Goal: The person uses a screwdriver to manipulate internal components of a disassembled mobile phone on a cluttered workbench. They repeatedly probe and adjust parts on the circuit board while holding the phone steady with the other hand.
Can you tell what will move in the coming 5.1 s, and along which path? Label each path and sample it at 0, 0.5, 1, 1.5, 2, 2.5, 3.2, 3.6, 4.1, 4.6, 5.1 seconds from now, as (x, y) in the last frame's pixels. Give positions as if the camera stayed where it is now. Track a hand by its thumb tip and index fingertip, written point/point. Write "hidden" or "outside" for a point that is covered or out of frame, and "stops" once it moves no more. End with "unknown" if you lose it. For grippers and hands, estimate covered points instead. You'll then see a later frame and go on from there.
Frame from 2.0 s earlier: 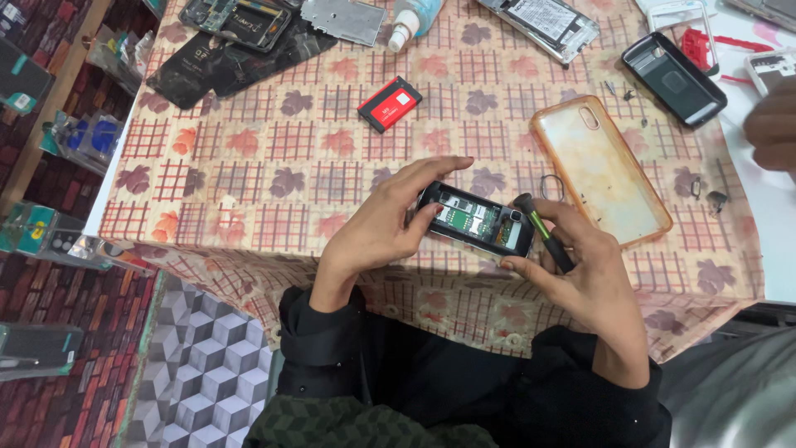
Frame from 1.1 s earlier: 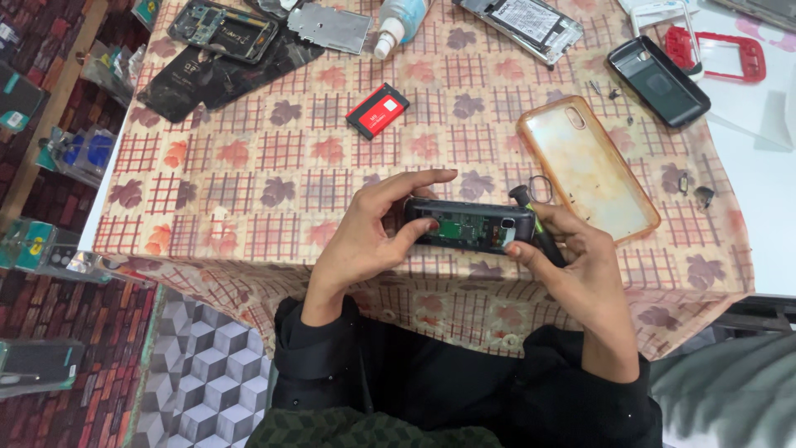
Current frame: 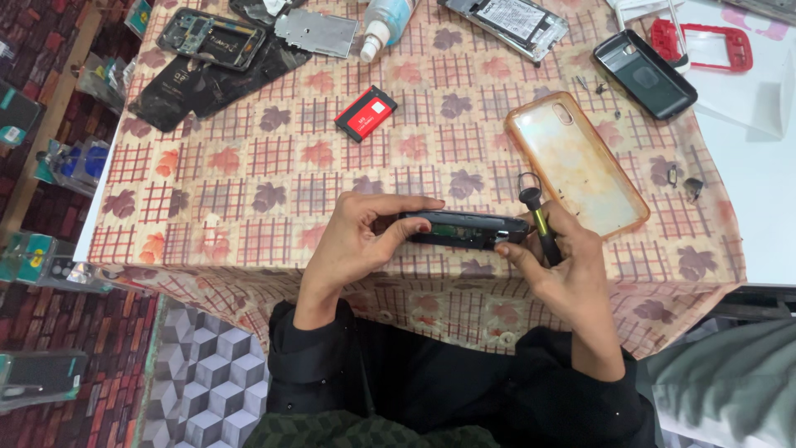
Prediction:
black phone with exposed circuit board: (463, 230) (464, 234) (460, 233) (459, 236) (458, 236) (461, 237) (452, 240) (450, 240) (461, 230) (452, 226) (455, 225)
green and black screwdriver: (544, 231) (539, 233) (529, 235) (531, 236) (531, 237) (532, 237) (525, 234) (521, 234) (531, 235) (524, 243) (525, 246)
left hand: (425, 223)/(433, 205) (426, 230)/(435, 212) (427, 225)/(434, 205) (428, 221)/(436, 201) (427, 221)/(427, 215) (430, 220)/(434, 211) (464, 276)/(457, 205) (460, 270)/(451, 214) (448, 258)/(446, 207) (437, 235)/(433, 201) (426, 223)/(430, 206)
right hand: (501, 245)/(527, 242) (503, 238)/(519, 235) (487, 253)/(510, 214) (502, 233)/(518, 237) (499, 234)/(511, 233) (504, 226)/(517, 215) (500, 220)/(512, 213) (499, 220)/(511, 212) (480, 257)/(515, 203) (502, 238)/(516, 219) (492, 239)/(513, 221)

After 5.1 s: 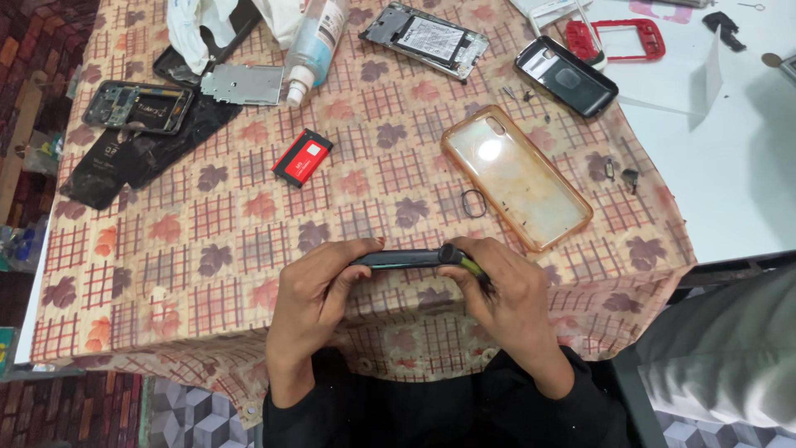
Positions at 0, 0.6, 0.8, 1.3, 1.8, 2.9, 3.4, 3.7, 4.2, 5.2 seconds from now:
black phone with exposed circuit board: (400, 259) (402, 271) (401, 283) (408, 253) stops
green and black screwdriver: (473, 269) (478, 268) (474, 276) (475, 270) (474, 273) (537, 218) (490, 211) (457, 237) (442, 245) (443, 347)
left hand: (369, 264)/(372, 244) (378, 281)/(370, 268) (379, 282)/(371, 268) (380, 285)/(377, 268) (381, 292)/(382, 269) (377, 277)/(377, 263) (380, 278)/(381, 263) (378, 280)/(392, 264) (397, 299)/(379, 259) (403, 313)/(399, 287)
right hand: (440, 267)/(457, 245) (437, 280)/(465, 256) (439, 278)/(453, 273) (468, 269)/(456, 234) (451, 273)/(448, 240) (515, 230)/(603, 172) (472, 223)/(531, 180) (449, 252)/(496, 207) (432, 260)/(473, 224) (445, 312)/(429, 292)

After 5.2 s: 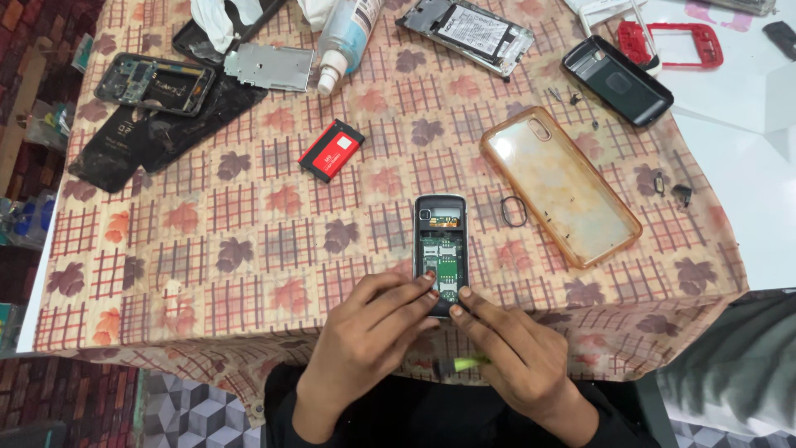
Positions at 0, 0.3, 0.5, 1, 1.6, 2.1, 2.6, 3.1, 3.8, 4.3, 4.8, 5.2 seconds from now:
black phone with exposed circuit board: (442, 255) (443, 254) (445, 256) (441, 249) (440, 248) (440, 246) (442, 246) (441, 246) (441, 246) (453, 271) (486, 326) (456, 350)
green and black screwdriver: (475, 363) (474, 366) (468, 368) (572, 275) (660, 249) (559, 308) (531, 314) (540, 298) (550, 271) (531, 339) (527, 344) (505, 363)
left hand: (434, 323)/(433, 296) (431, 319)/(432, 296) (432, 320)/(431, 298) (440, 313)/(445, 285) (440, 312)/(441, 289) (417, 328)/(448, 282) (417, 329)/(448, 283) (420, 326)/(443, 286) (424, 312)/(442, 281) (460, 350)/(463, 315) (467, 364)/(453, 340) (447, 352)/(447, 315)
right hand: (477, 324)/(464, 303) (477, 320)/(464, 303) (472, 321)/(462, 302) (577, 317)/(557, 256) (621, 253)/(652, 237) (528, 313)/(568, 286) (497, 316)/(527, 294) (505, 303)/(536, 282) (524, 281)/(530, 256) (499, 337)/(507, 316) (499, 345)/(490, 342) (476, 356)/(475, 347)

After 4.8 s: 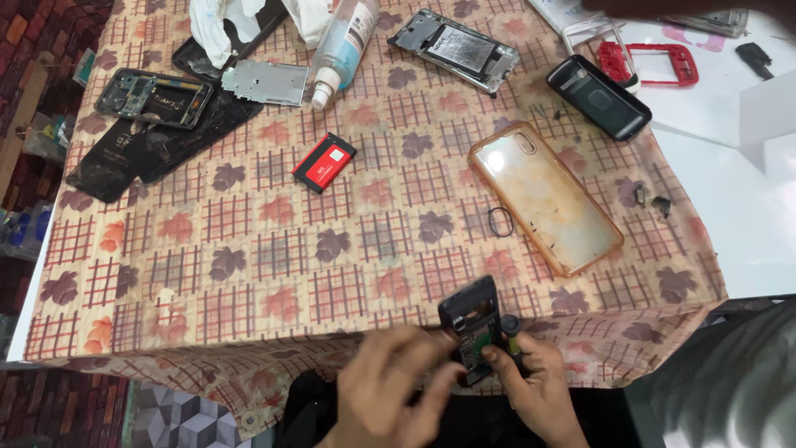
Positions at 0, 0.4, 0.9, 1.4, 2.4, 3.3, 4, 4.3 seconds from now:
black phone with exposed circuit board: (475, 331) (447, 355) (428, 372) (403, 378) (392, 381) (403, 396) (426, 281) (426, 282)
green and black screwdriver: (516, 351) (495, 369) (480, 380) (458, 390) (445, 421) (461, 392) (552, 336) (597, 328)
left hand: (456, 366)/(443, 342) (437, 354)/(437, 320) (441, 392)/(446, 336) (432, 370)/(439, 360) (427, 363)/(432, 358) (395, 375)/(398, 338) (451, 348)/(453, 307) (450, 348)/(452, 307)
right hand: (489, 352)/(481, 349) (467, 363)/(466, 354) (461, 383)/(452, 364) (444, 395)/(438, 382) (433, 417)/(426, 394) (444, 404)/(444, 418) (523, 334)/(513, 317) (571, 324)/(577, 304)

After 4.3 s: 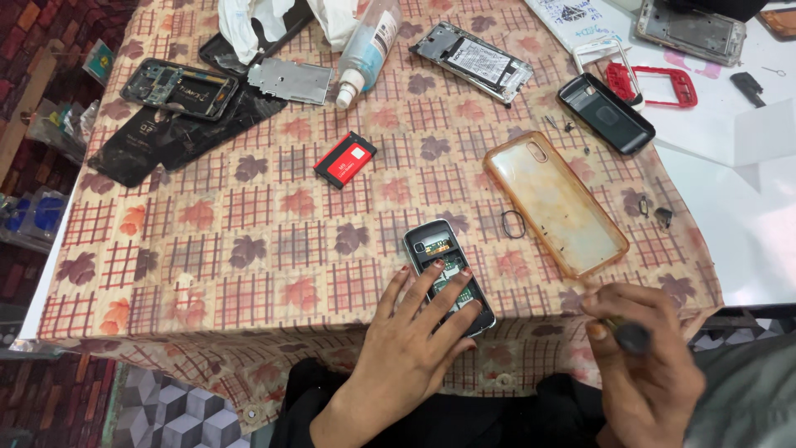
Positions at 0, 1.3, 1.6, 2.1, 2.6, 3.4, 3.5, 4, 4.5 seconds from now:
black phone with exposed circuit board: (449, 279) (451, 275) (441, 266) (435, 254) stops
green and black screwdriver: (619, 329) (582, 247) (593, 260) (564, 293) (562, 296) (562, 299) (562, 299) (562, 300) (557, 305)
left hand: (471, 344)/(474, 305) (470, 341)/(477, 302) (465, 323)/(470, 291) (435, 317)/(455, 289) (432, 317)/(457, 289) (434, 316)/(455, 290) (434, 315)/(455, 291) stops
right hand: (593, 324)/(600, 304) (573, 247)/(632, 241) (583, 256)/(655, 259) (572, 288)/(607, 277) (564, 297)/(582, 299) (560, 299)/(582, 284) (562, 301)/(583, 293) (562, 301)/(589, 298) (562, 308)/(571, 304)

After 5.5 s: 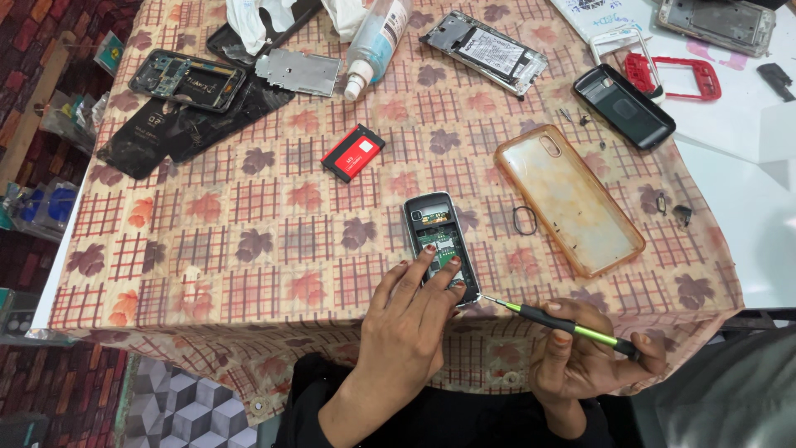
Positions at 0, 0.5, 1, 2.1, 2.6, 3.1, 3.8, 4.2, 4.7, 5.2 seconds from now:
green and black screwdriver: (561, 325) (562, 322) (557, 328) (562, 333) (561, 344) (562, 341) (569, 333) (563, 332) (528, 283) (505, 266)
left hand: (446, 305)/(454, 289) (447, 305)/(455, 287) (448, 307)/(456, 286) (451, 309)/(485, 284) (445, 314)/(481, 287) (441, 315)/(479, 288) (439, 315)/(476, 281) (446, 308)/(465, 277) stops
right hand: (564, 326)/(627, 332) (567, 323)/(630, 326) (559, 336)/(582, 312) (562, 331)/(620, 332) (558, 335)/(612, 339) (559, 333)/(644, 359) (568, 328)/(658, 353) (559, 325)/(639, 348) (524, 295)/(569, 262) (482, 282)/(533, 233)

